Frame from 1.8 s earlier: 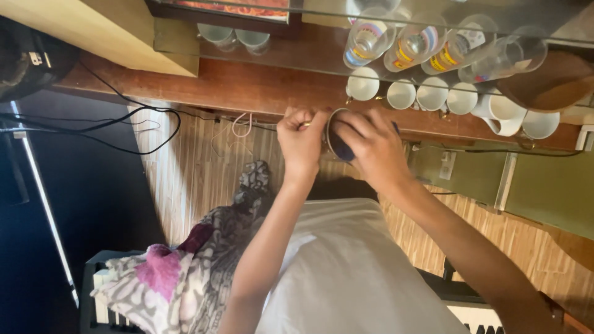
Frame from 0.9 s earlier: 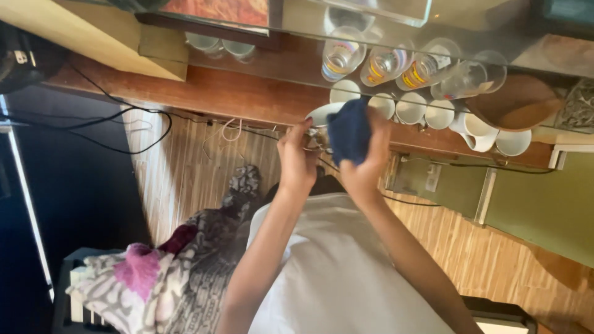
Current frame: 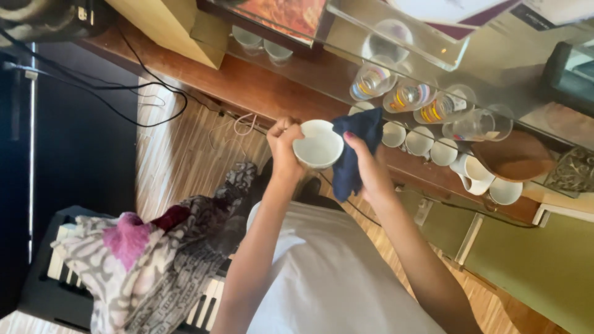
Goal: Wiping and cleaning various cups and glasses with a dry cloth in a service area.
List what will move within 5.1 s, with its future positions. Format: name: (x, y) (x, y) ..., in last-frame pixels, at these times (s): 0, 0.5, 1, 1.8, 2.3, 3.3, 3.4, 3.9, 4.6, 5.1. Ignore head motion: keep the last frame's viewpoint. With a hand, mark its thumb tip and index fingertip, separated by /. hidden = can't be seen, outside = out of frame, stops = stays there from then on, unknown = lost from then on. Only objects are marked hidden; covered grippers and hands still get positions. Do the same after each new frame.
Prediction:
dark blue cloth: (355, 147) (319, 119) (321, 123) (330, 125) (289, 109) (276, 99) (279, 103) (277, 110) (290, 118) (303, 109)
wide teacup with gold handle: (318, 145) (295, 134) (289, 128) (322, 103) (323, 97) stops
white patterned mug: (278, 52) (278, 52) (278, 52) (278, 52) (278, 52) (278, 52) (278, 52) (272, 78) (248, 84) (246, 102)
left hand: (302, 135)/(289, 141) (298, 127)/(281, 126) (301, 121)/(286, 118) (318, 121)/(316, 116) (277, 108)/(279, 89) (277, 89)/(253, 69) (280, 88)/(267, 71) (274, 87)/(273, 73) (274, 119)/(271, 87) (271, 134)/(264, 98)
right hand: (348, 137)/(350, 129) (309, 134)/(320, 116) (313, 133)/(329, 119) (323, 137)/(350, 113) (290, 121)/(302, 95) (269, 107)/(283, 80) (276, 117)/(284, 91) (276, 124)/(281, 94) (281, 122)/(296, 98) (295, 123)/(315, 95)

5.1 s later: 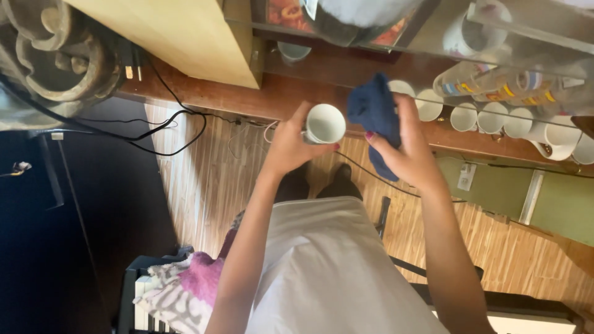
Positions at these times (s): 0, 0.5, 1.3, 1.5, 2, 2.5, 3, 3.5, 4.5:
dark blue cloth: (376, 116) (331, 140) (327, 143) (340, 164) (343, 140) (355, 150) (346, 143) (347, 145) (357, 134)
white patterned mug: (325, 125) (329, 142) (326, 142) (333, 156) (341, 137) (336, 141) (339, 145) (334, 144) (336, 135)
left hand: (337, 146)/(320, 111) (348, 156)/(337, 119) (345, 157)/(333, 126) (340, 182)/(351, 134) (346, 143)/(339, 124) (357, 165)/(344, 127) (343, 154)/(346, 121) (357, 162)/(339, 123) (353, 144)/(336, 113)
right hand: (369, 132)/(387, 98) (350, 155)/(337, 136) (340, 154)/(335, 139) (358, 175)/(350, 170) (349, 152)/(343, 143) (365, 175)/(348, 144) (347, 167)/(339, 149) (350, 141)/(349, 130) (358, 132)/(367, 126)

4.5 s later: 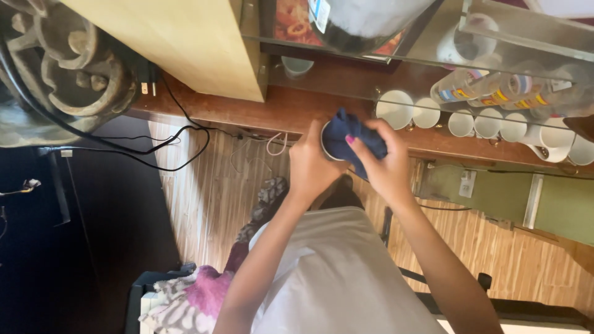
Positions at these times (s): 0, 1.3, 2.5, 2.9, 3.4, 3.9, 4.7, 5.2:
dark blue cloth: (353, 140) (363, 147) (360, 152) (382, 140) (345, 126) (357, 157) (363, 139) (346, 131)
white patterned mug: (333, 142) (328, 147) (340, 135) (323, 136) (316, 132) (323, 127) (344, 104) (357, 100)
left hand: (350, 149)/(331, 121) (344, 144)/(333, 121) (340, 143)/(333, 116) (330, 132)/(318, 118) (318, 132)/(316, 124) (336, 136)/(323, 118) (349, 121)/(331, 97) (322, 121)/(313, 101)
right hand: (354, 138)/(362, 131) (346, 151)/(363, 117) (363, 138)/(376, 120) (379, 144)/(396, 120) (339, 134)/(351, 109) (350, 169)/(350, 145) (354, 143)/(358, 106) (338, 136)/(337, 101)

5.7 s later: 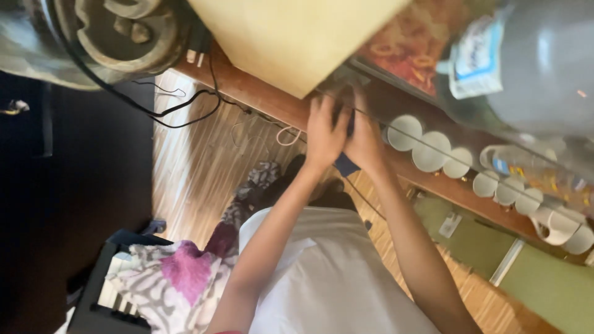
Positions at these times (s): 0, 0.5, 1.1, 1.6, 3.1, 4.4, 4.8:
dark blue cloth: (347, 153) (340, 125) (357, 145) (349, 145) (349, 191) (348, 184) (327, 193)
white mug: (354, 75) (354, 75) (339, 105) (333, 138) (340, 182) (340, 180) (328, 187)
left hand: (347, 108)/(343, 83) (345, 108)/(328, 91) (337, 129)/(336, 81) (336, 153)/(337, 117) (342, 195)/(345, 168) (334, 196)/(343, 165) (328, 210)/(352, 171)
right hand: (334, 122)/(356, 80) (337, 120)/(341, 99) (351, 148)/(358, 121) (344, 153)/(357, 135) (345, 199)/(358, 174) (341, 188)/(348, 170) (334, 203)/(327, 191)

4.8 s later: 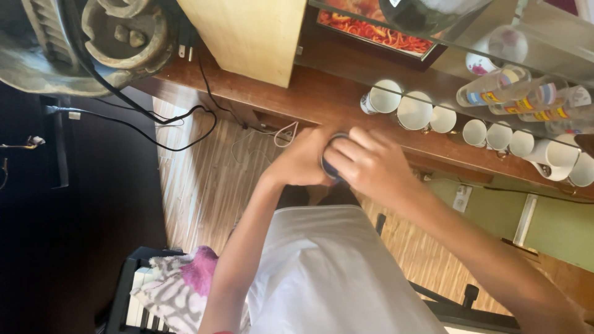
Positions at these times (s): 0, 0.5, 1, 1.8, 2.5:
dark blue cloth: (332, 161) (342, 140) (334, 160) (352, 145) (377, 150)
white mug: (331, 158) (336, 142) (332, 153) (335, 145) (338, 127)
left hand: (336, 179)/(351, 136) (334, 152)/(338, 120) (336, 179)/(353, 138) (359, 163)/(347, 120) (343, 159)/(357, 102)
right hand: (340, 170)/(331, 158) (335, 147)/(336, 133) (342, 164)/(340, 155) (359, 164)/(350, 126) (354, 154)/(386, 117)

